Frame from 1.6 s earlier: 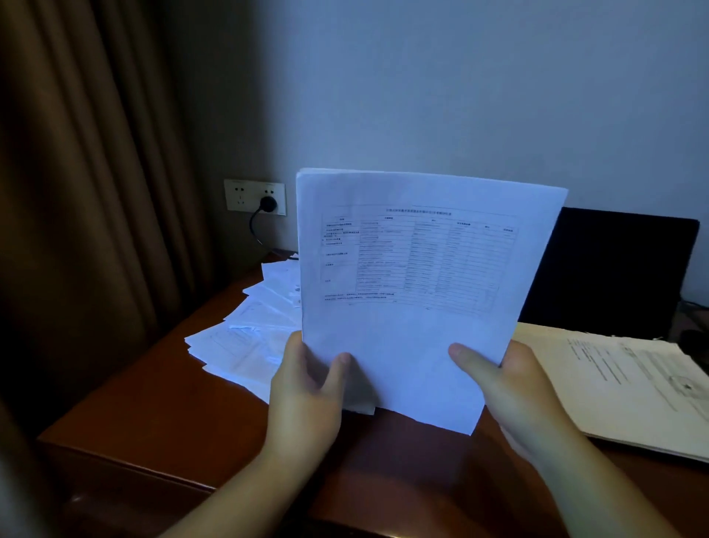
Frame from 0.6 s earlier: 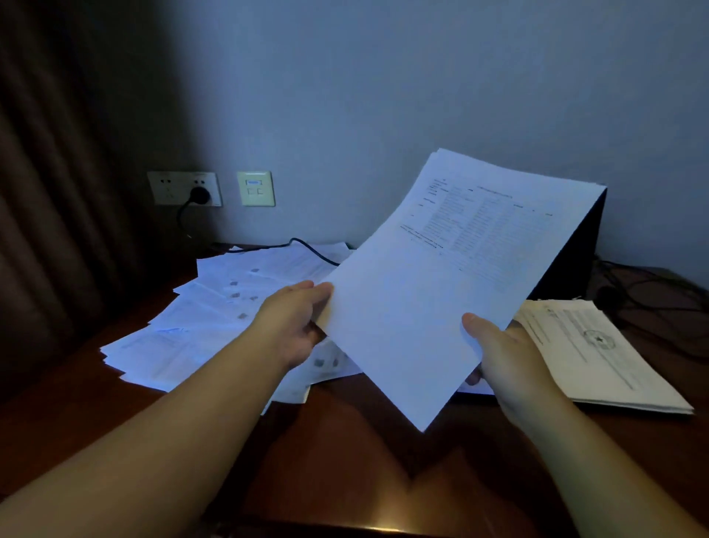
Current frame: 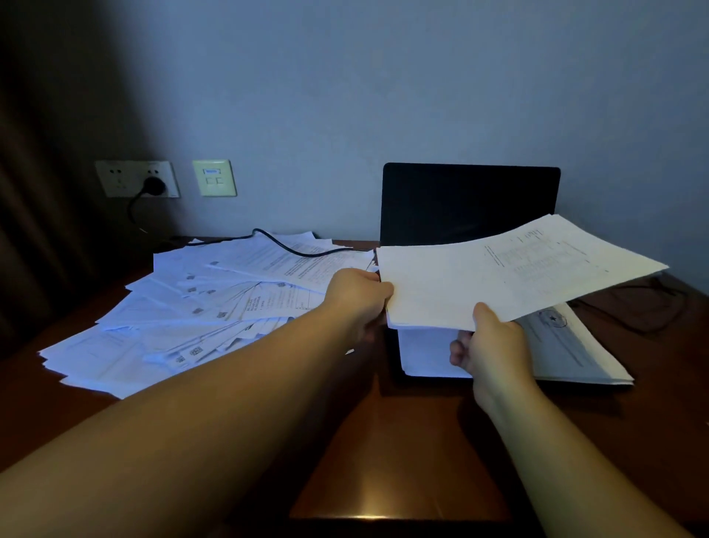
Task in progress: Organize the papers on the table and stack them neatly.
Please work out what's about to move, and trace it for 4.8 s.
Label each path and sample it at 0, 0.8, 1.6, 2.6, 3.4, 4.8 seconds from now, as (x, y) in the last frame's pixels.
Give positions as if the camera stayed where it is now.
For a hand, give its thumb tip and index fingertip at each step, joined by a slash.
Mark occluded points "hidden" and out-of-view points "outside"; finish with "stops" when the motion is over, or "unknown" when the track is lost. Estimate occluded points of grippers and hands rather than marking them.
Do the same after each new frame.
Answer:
paper stack with printed table: (501, 277) (495, 305) (491, 312) (499, 310) stops
left hand: (384, 293)/(384, 291) (396, 324)/(401, 315) (395, 329)/(405, 324) (338, 302)/(343, 286) (184, 290)/(156, 243) (175, 293)/(183, 281)
right hand: (475, 315)/(460, 318) (487, 313)/(478, 328) (480, 331)/(464, 354) (371, 299)/(358, 308) (242, 283)/(228, 222) (187, 289)/(209, 275)

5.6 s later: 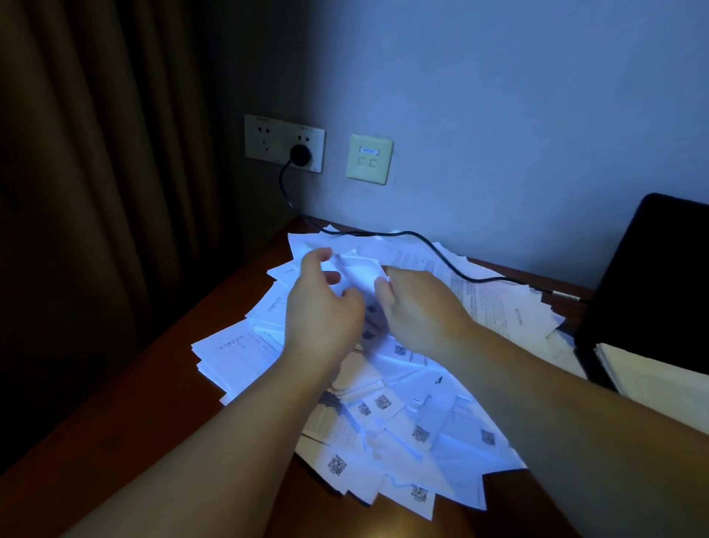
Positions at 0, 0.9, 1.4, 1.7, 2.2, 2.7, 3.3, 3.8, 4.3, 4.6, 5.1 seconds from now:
bunch of titled agreement papers: (382, 355) (407, 323) (467, 390) (470, 389) (462, 385) (483, 405) (516, 401) (535, 424) (466, 459) (477, 427) (486, 442)
left hand: (344, 289)/(333, 248) (402, 354)/(395, 306) (401, 377)/(412, 335) (408, 372)/(414, 327) (415, 358)/(413, 318) (409, 365)/(414, 323) (409, 370)/(411, 316) (399, 378)/(425, 374) (397, 353)/(421, 336) (398, 356)/(422, 339) (433, 402)/(437, 348)
right hand: (381, 276)/(395, 300) (409, 246)/(386, 230) (542, 323)/(608, 237) (555, 347)/(686, 269) (544, 349)/(550, 330) (566, 363)/(560, 339) (609, 350)/(613, 320) (633, 310)/(607, 308) (485, 407)/(453, 405) (428, 428)/(394, 420) (435, 419)/(444, 369)

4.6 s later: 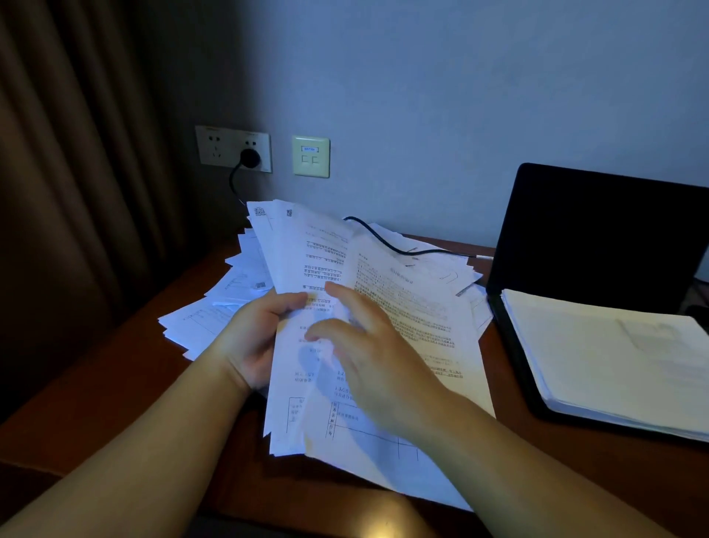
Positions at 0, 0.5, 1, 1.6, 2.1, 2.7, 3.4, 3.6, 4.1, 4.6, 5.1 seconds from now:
bunch of titled agreement papers: (382, 349) (390, 360) (380, 365) (383, 340) (390, 350) (399, 341) (415, 341) (431, 328) (453, 308) (451, 301) (433, 303)
bunch of printed text pages: hidden hidden hidden hidden hidden hidden (301, 421) (303, 419) (360, 453) stops
left hand: (315, 301)/(342, 291) (342, 331)/(351, 295) (324, 346)/(331, 297) (327, 317)/(324, 287) (312, 301)/(318, 282) (318, 300)/(317, 282) (305, 301)/(310, 282) (305, 304)/(306, 281) (319, 290)/(316, 267) (359, 359)/(355, 322) (313, 332)/(307, 283)
right hand: (342, 352)/(309, 344) (350, 347)/(354, 309) (429, 326)/(436, 307) (464, 327)/(462, 303) (457, 322)/(456, 301) (460, 322)/(456, 298) (483, 323)/(483, 304) (486, 325)/(489, 301) (489, 323)/(494, 293) (487, 318)/(492, 294) (489, 322)/(490, 300)

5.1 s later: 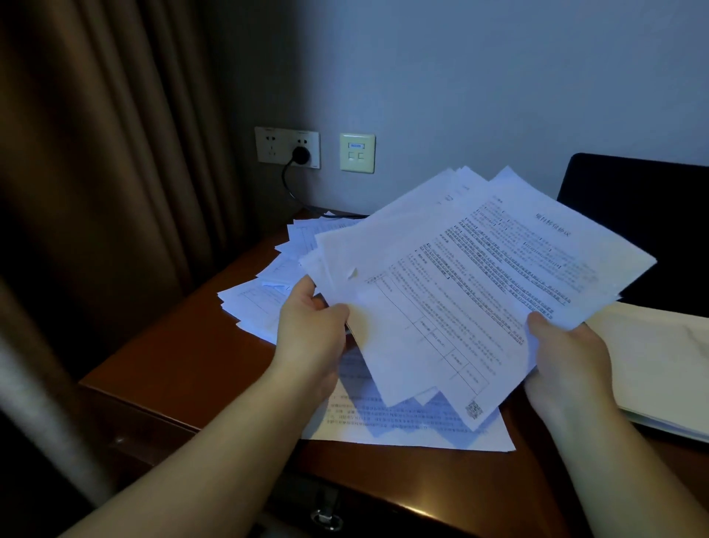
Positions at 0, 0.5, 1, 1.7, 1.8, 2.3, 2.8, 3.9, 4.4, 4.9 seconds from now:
bunch of titled agreement papers: (465, 291) (481, 282) (467, 296) (497, 304) (496, 306) (460, 340) (448, 335) (474, 315) (469, 316) (482, 304)
left hand: (348, 311)/(344, 265) (324, 300)/(321, 270) (316, 277)/(313, 264) (307, 276)/(297, 254) (305, 272)/(300, 253) (345, 252)/(351, 256) (382, 218)/(364, 253) (359, 298)/(368, 273) (358, 307)/(364, 281) (350, 300)/(351, 269)
right hand: (525, 314)/(527, 292) (528, 313)/(530, 293) (520, 315)/(519, 295) (566, 311)/(576, 287) (562, 312)/(571, 288) (519, 316)/(515, 294) (505, 322)/(492, 303) (539, 316)/(535, 291) (539, 314)/(535, 295) (545, 316)/(546, 294)

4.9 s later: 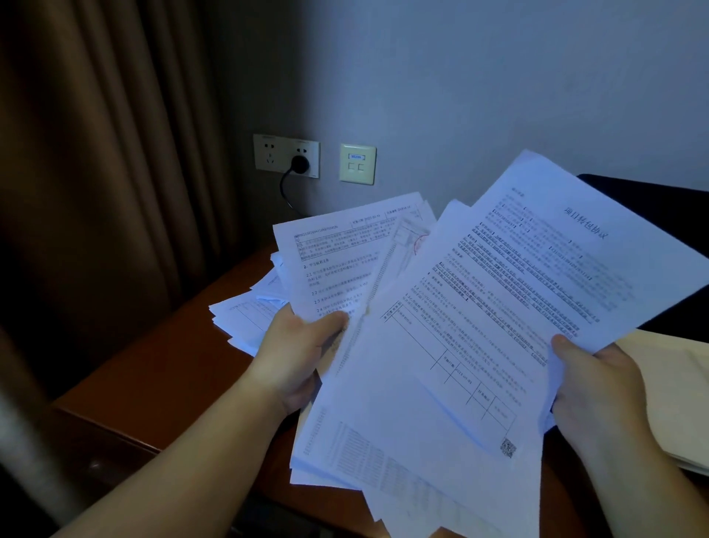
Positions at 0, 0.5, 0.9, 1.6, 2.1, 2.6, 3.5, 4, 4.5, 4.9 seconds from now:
bunch of titled agreement papers: (487, 327) (487, 329) (462, 337) (458, 328) (453, 290) (462, 247) (460, 251) (450, 291) (452, 275) (458, 256)
left hand: (350, 319)/(352, 287) (336, 312)/(333, 284) (352, 310)/(354, 293) (350, 284)/(350, 269) (368, 284)/(364, 259) (389, 227)/(361, 184) (377, 256)/(367, 230) (373, 297)/(352, 295) (380, 255)/(377, 262) (395, 290)/(383, 272)
right hand: (550, 340)/(552, 318) (564, 338)/(571, 314) (528, 340)/(526, 322) (541, 338)/(541, 314) (552, 283)/(561, 254) (564, 229)/(592, 184) (528, 278)/(546, 247) (511, 307)/(521, 281) (524, 277)/(548, 271) (516, 304)/(516, 296)

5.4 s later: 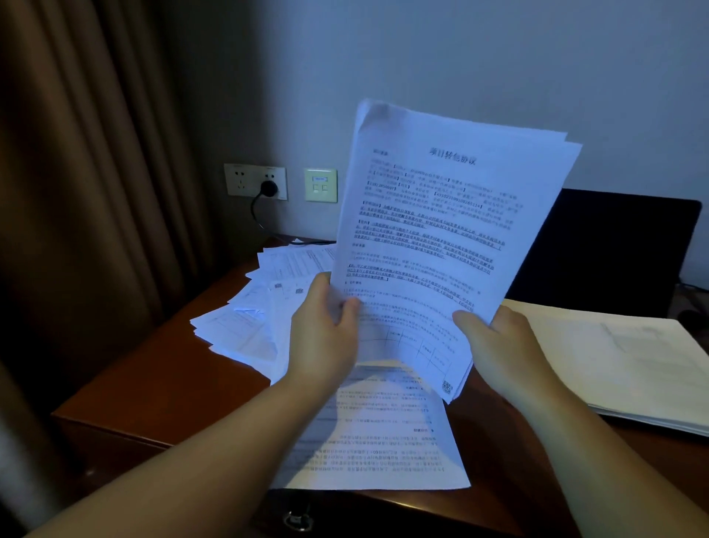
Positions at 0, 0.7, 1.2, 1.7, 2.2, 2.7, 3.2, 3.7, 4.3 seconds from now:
bunch of titled agreement papers: (432, 244) (596, 298) (605, 335) (595, 346) (605, 358) (597, 354) stops
bunch of printed text pages: (371, 405) (371, 405) (371, 405) (371, 405) (371, 405) (371, 405) (328, 388) (325, 382) (321, 345)
left hand: (353, 294)/(348, 284) (486, 293)/(470, 285) (524, 331)/(518, 325) (513, 347)/(521, 350) (516, 344)/(517, 357) (376, 333)/(359, 294) (308, 334)/(298, 313) (299, 351)/(310, 330) (304, 328)/(305, 304)
right hand: (458, 313)/(449, 328) (581, 352)/(563, 340) (606, 367)/(583, 354) (602, 347)/(581, 373) (585, 345)/(567, 381) (434, 341)/(436, 318) (400, 343)/(417, 317) (396, 346)/(394, 344) (400, 317)/(415, 282)

